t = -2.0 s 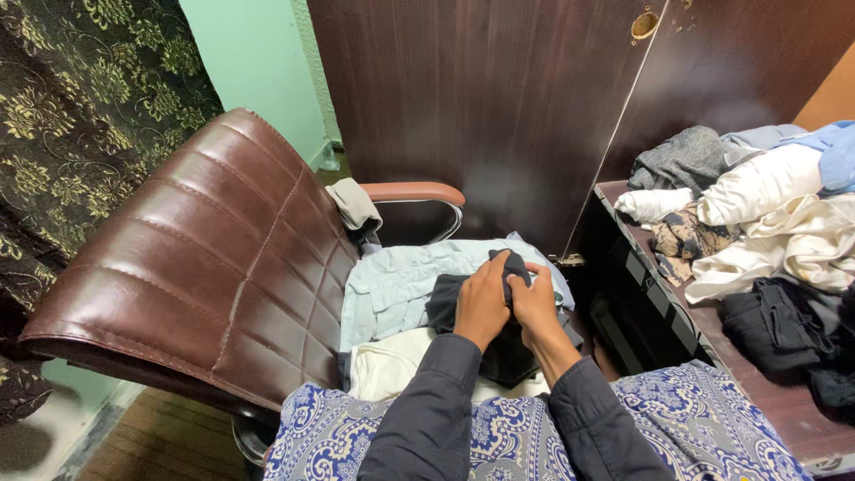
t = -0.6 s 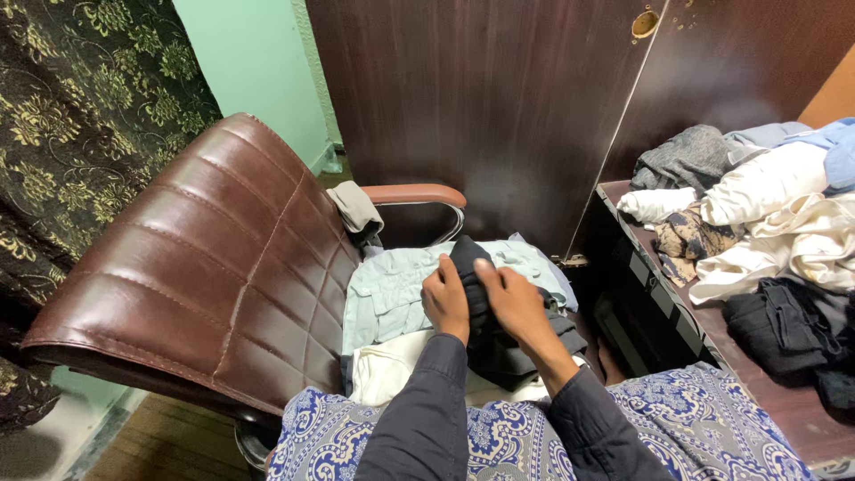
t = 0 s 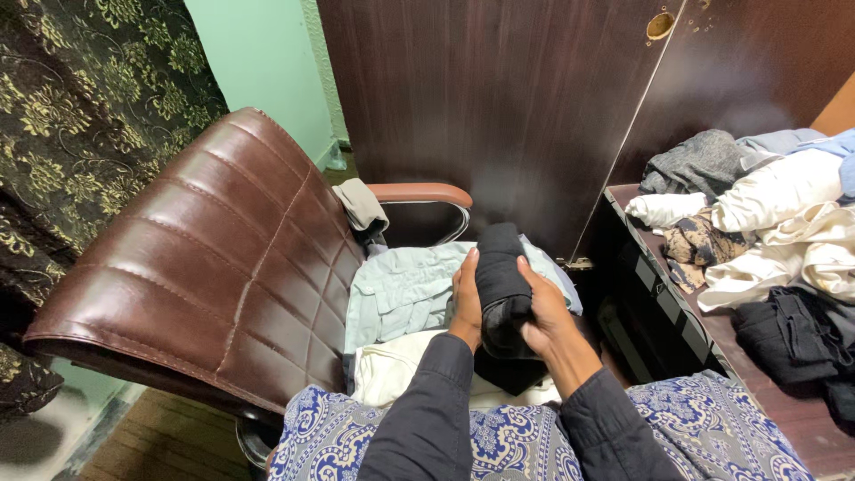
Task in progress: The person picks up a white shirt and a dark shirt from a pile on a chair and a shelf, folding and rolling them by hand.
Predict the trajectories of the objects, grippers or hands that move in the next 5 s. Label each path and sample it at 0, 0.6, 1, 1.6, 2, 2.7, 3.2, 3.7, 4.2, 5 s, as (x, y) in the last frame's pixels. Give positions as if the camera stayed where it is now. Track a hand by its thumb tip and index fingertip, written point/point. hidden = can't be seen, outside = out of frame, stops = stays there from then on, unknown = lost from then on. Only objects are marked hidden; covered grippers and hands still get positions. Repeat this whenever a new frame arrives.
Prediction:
black, grey and olive shirt: (504, 294) (497, 310) (503, 320) (501, 302) (495, 288) (501, 311) (503, 313) (504, 296) (498, 307) (487, 305)
left hand: (469, 253)/(484, 249) (464, 249)/(471, 279) (469, 250)/(469, 285) (468, 252)/(476, 257) (453, 242)/(475, 234) (467, 241)/(454, 256) (481, 237)/(470, 246) (507, 225)/(472, 205) (483, 250)/(490, 248) (455, 252)/(469, 252)
right hand: (523, 259)/(504, 260) (510, 261)/(532, 243) (478, 286)/(505, 273) (514, 271)/(519, 262) (516, 264)/(507, 255) (511, 263)/(506, 277) (507, 262)/(495, 256) (528, 248)/(513, 241) (528, 262)/(513, 264) (512, 254)/(518, 262)

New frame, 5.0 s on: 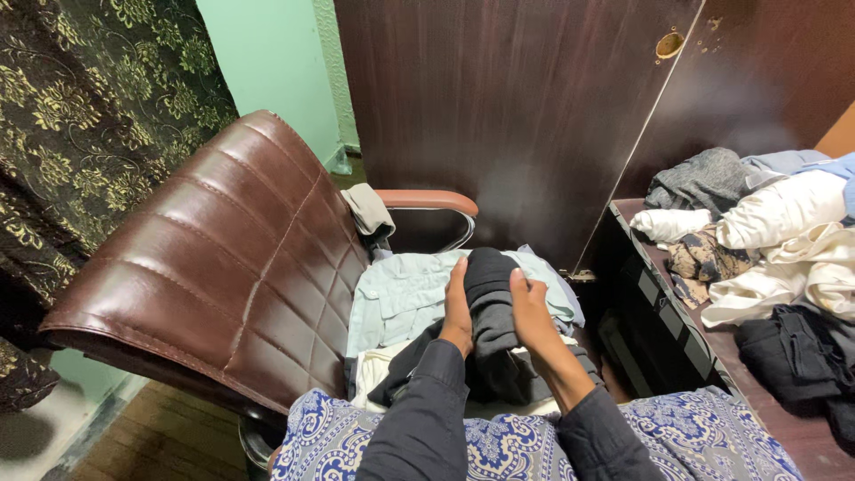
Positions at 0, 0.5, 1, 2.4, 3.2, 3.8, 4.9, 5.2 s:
black, grey and olive shirt: (490, 317) (489, 330) (499, 332) (494, 333) (504, 318) (503, 318) (514, 304) (505, 300)
left hand: (459, 263)/(473, 262) (456, 259)/(460, 275) (474, 269)/(472, 278) (464, 261)/(460, 285) (473, 260)/(478, 270) (469, 259)/(481, 256) (474, 254)/(489, 260) (458, 251)/(482, 249)
right hand: (517, 267)/(522, 274) (493, 287)/(509, 272) (498, 293)/(515, 277) (476, 310)/(515, 275) (517, 275)/(520, 282) (532, 279)/(504, 286) (538, 277)/(539, 262) (538, 270)/(511, 274)

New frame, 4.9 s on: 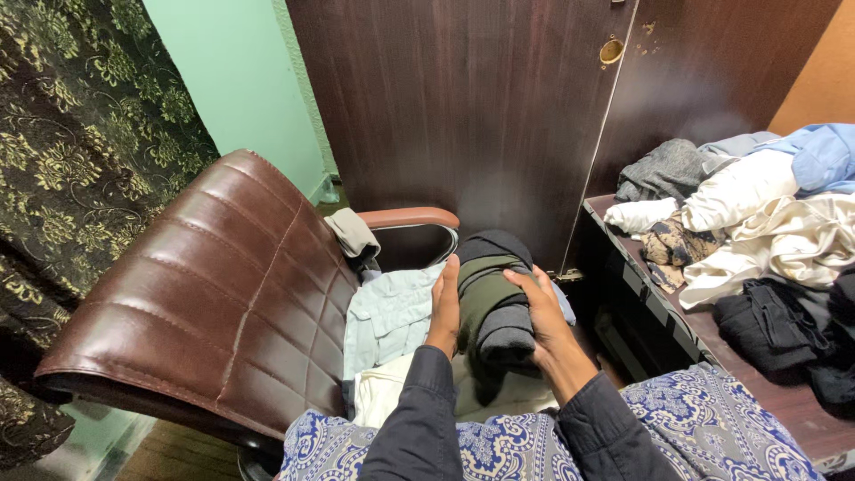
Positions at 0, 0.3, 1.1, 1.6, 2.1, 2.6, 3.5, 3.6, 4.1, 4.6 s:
black, grey and olive shirt: (494, 302) (487, 300) (496, 328) (497, 297) (489, 307) (495, 299) (492, 293) (489, 300) (488, 302) (478, 289)
left hand: (452, 259)/(469, 264) (439, 257)/(463, 254) (478, 261)/(455, 274) (458, 258)/(461, 250) (474, 264)/(466, 262) (474, 264)/(464, 256) (440, 261)/(457, 253) (446, 258)/(455, 253) (466, 262)/(450, 255) (431, 259)/(456, 252)
right hand: (511, 273)/(514, 260) (512, 266)/(489, 274) (481, 301)/(508, 251) (520, 264)/(507, 265) (486, 287)/(511, 247) (495, 296)/(507, 268) (513, 280)/(517, 261) (499, 291)/(510, 256) (491, 297)/(502, 272) (508, 274)/(490, 280)

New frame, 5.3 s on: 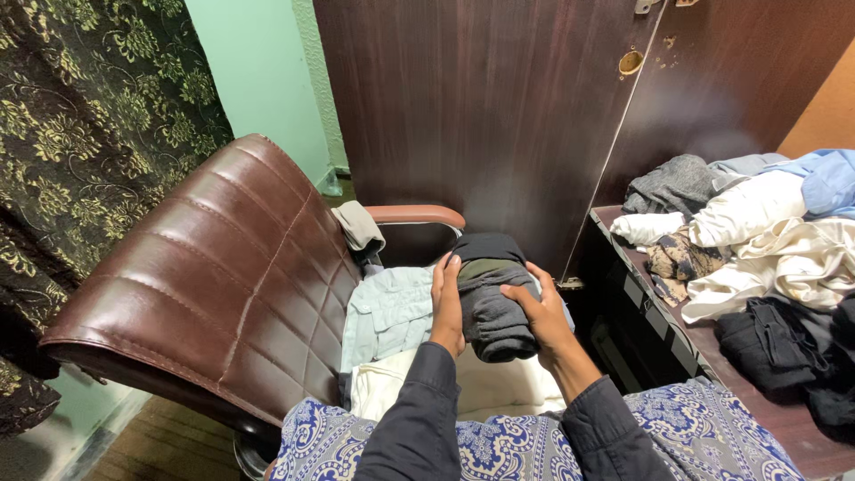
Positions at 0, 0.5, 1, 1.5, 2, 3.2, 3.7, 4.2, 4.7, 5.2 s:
black, grey and olive shirt: (492, 295) (490, 286) (494, 298) (504, 285) (551, 274) (828, 155) (836, 176) (818, 177) (821, 173) (824, 182)
left hand: (454, 259)/(455, 252) (446, 254)/(478, 252) (475, 263)/(468, 251) (480, 251)/(477, 234) (551, 238)/(538, 222) (847, 141)/(793, 111) (849, 175)/(835, 152) (788, 219)/(799, 150) (770, 194)/(801, 159) (777, 223)/(789, 170)
right hand: (506, 287)/(519, 265) (531, 271)/(511, 273) (512, 274)/(525, 256) (532, 271)/(527, 256) (587, 258)/(566, 256) (825, 184)/outside outside (832, 210)/(824, 208) (795, 215)/(801, 218) (803, 184)/(835, 170)

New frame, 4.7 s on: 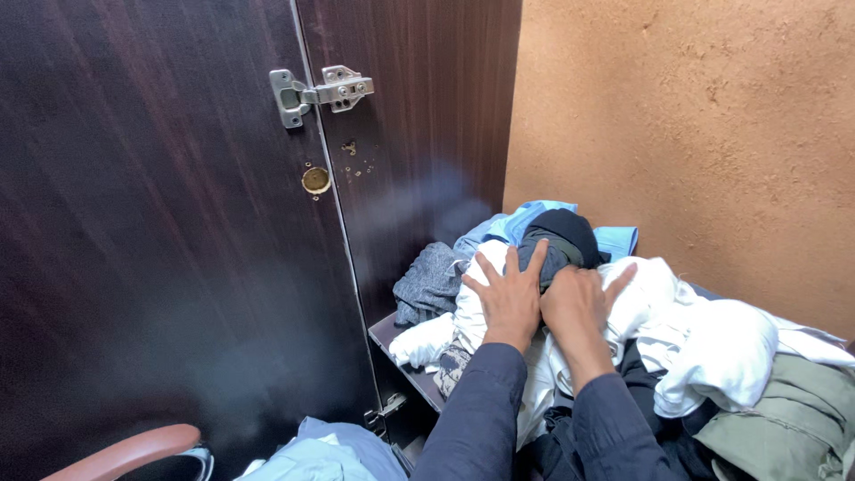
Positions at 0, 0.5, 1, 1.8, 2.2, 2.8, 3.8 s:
left hand: (531, 281)/(540, 240) (550, 310)/(536, 255) (501, 393)/(500, 320) outside outside outside outside
right hand: (560, 293)/(566, 291) (553, 260)/(570, 237) (534, 270)/(572, 244) outside outside outside outside

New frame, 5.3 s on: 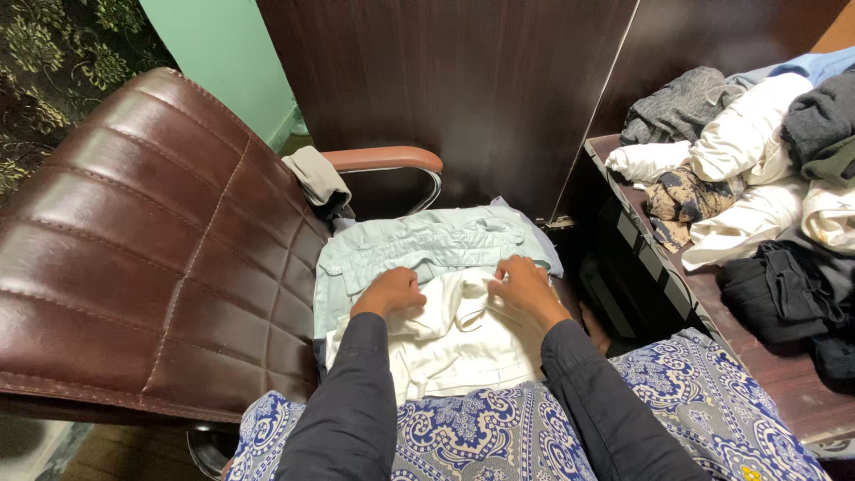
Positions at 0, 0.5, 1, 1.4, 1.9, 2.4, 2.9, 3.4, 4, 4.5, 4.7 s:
white sleeveless undershirt: (452, 331) (452, 335) (456, 330) (457, 321) (460, 313) (472, 274) (492, 199) (495, 212) (481, 153) (497, 253) (518, 289)
left hand: (415, 303)/(409, 298) (416, 300)/(412, 289) (428, 286)/(417, 268) (405, 265)/(390, 259) (398, 247)/(384, 235) (350, 159)/(354, 149) (312, 79)/(307, 66) outside outside outside outside/(405, 7)
right hand: (492, 289)/(499, 286) (476, 305)/(484, 293) (494, 315)/(496, 295) (492, 280)/(514, 274) (558, 243)/(546, 229) (620, 125)/(603, 115) outside outside outside outside outside

